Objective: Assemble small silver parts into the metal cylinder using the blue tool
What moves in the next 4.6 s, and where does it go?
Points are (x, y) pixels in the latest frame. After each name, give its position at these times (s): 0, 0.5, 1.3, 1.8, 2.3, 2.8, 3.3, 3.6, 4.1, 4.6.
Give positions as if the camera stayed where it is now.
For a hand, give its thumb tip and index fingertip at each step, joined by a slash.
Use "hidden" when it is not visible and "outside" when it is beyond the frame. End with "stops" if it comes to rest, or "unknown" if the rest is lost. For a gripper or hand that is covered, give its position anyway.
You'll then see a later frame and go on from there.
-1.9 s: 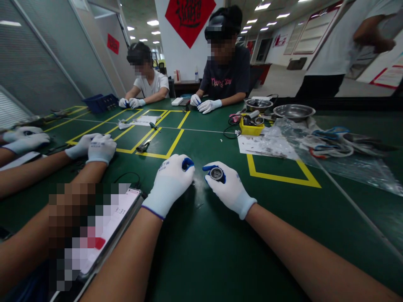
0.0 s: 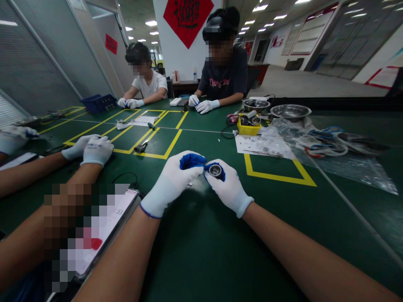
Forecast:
metal cylinder: (215, 171) (214, 172) (214, 174) (213, 174) (212, 175) (216, 172) (213, 173) (213, 175) (171, 156) (164, 155)
left hand: (205, 170)/(204, 161) (207, 171)/(207, 166) (215, 176)/(213, 175) (213, 178)/(211, 177) (210, 178)/(208, 171) (219, 182)/(217, 163) (219, 186)/(217, 165) (217, 187)/(218, 170) (179, 158)/(175, 151) (168, 155)/(159, 146)
right hand: (204, 173)/(204, 172) (204, 174)/(204, 172) (203, 179)/(201, 158) (202, 178)/(201, 157) (202, 180)/(199, 158) (208, 177)/(213, 149) (203, 183)/(215, 149) (203, 182)/(217, 149) (198, 186)/(196, 165) (190, 196)/(186, 178)

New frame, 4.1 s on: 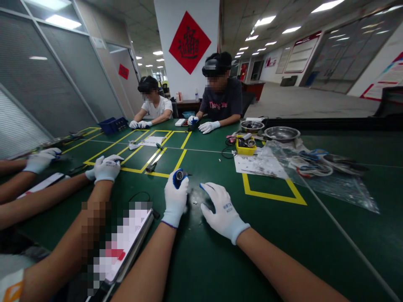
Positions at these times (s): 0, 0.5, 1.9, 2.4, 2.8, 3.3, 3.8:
left hand: (186, 178)/(183, 172) (177, 174)/(168, 167) unknown
right hand: (204, 205)/(201, 185) (197, 214)/(192, 196) unknown

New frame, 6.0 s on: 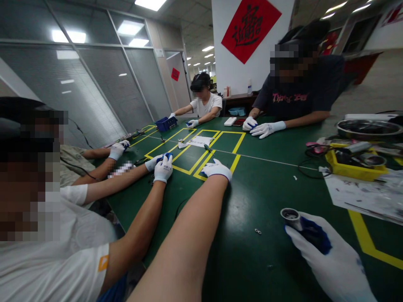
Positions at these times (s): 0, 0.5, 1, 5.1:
metal cylinder: (292, 219) (298, 216) (303, 224) (306, 235)
right hand: (290, 222)/(288, 214) (294, 220)/(295, 213) (301, 228)/(294, 220) (314, 247)/(305, 233)

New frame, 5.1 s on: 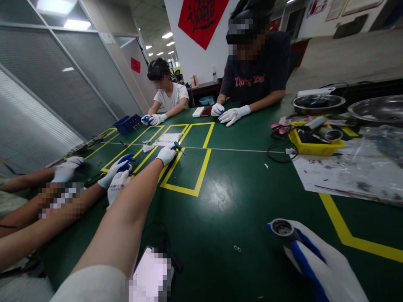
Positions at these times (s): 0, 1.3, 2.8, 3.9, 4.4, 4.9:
metal cylinder: (284, 231) (275, 222) (275, 223) (276, 219) (274, 210) (270, 215)
left hand: (178, 151)/(175, 148) (224, 211)/(211, 189) (179, 157)/(176, 154) (205, 215)/(221, 199) (231, 219)/(231, 205) (236, 209)/(230, 203)
right hand: (293, 246)/(282, 226) (285, 226)/(263, 224) (287, 231)/(261, 228) (284, 224)/(264, 218) (272, 219)/(266, 200) (266, 222)/(268, 202)

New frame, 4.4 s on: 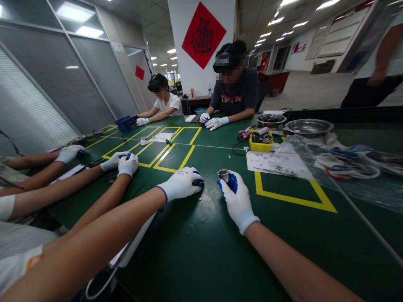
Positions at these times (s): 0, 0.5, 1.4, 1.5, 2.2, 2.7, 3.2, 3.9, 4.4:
metal cylinder: (224, 176) (221, 180) (224, 186) (223, 186) (227, 188) (231, 185) (226, 187) stops
left hand: (200, 188)/(203, 182) (205, 184)/(203, 181) (207, 190)/(207, 192) (207, 188)/(208, 190) (209, 182)/(211, 172) (214, 182)/(215, 169) (215, 183)/(220, 172) (215, 182)/(217, 174) (218, 188)/(222, 180)
right hand: (220, 179)/(222, 173) (217, 183)/(223, 174) (221, 189)/(220, 182) (220, 189)/(220, 183) (214, 185)/(215, 183) (216, 181)/(216, 183) (215, 181)/(218, 190) (217, 178)/(220, 190) (219, 178)/(219, 187)

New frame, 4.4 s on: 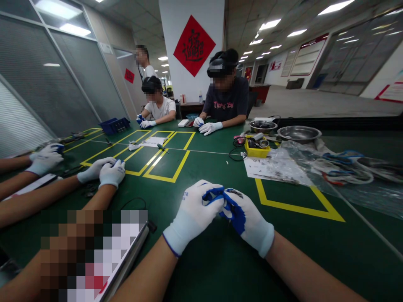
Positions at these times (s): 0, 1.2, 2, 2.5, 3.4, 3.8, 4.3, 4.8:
metal cylinder: (230, 197) (225, 210) (227, 210) (228, 210) (225, 208) (224, 209) (223, 213) (228, 208)
left hand: (221, 199)/(225, 190) (224, 214)/(225, 221) (225, 212)/(223, 215) (225, 211)/(225, 216) (224, 211)/(222, 210) (220, 211)/(214, 179) (224, 214)/(220, 186) (223, 207)/(230, 205)
right hand: (223, 187)/(221, 197) (207, 212)/(213, 216) (209, 210)/(216, 214) (211, 208)/(217, 213) (209, 208)/(215, 212) (208, 211)/(210, 212) (207, 211)/(209, 214) (210, 207)/(214, 208)

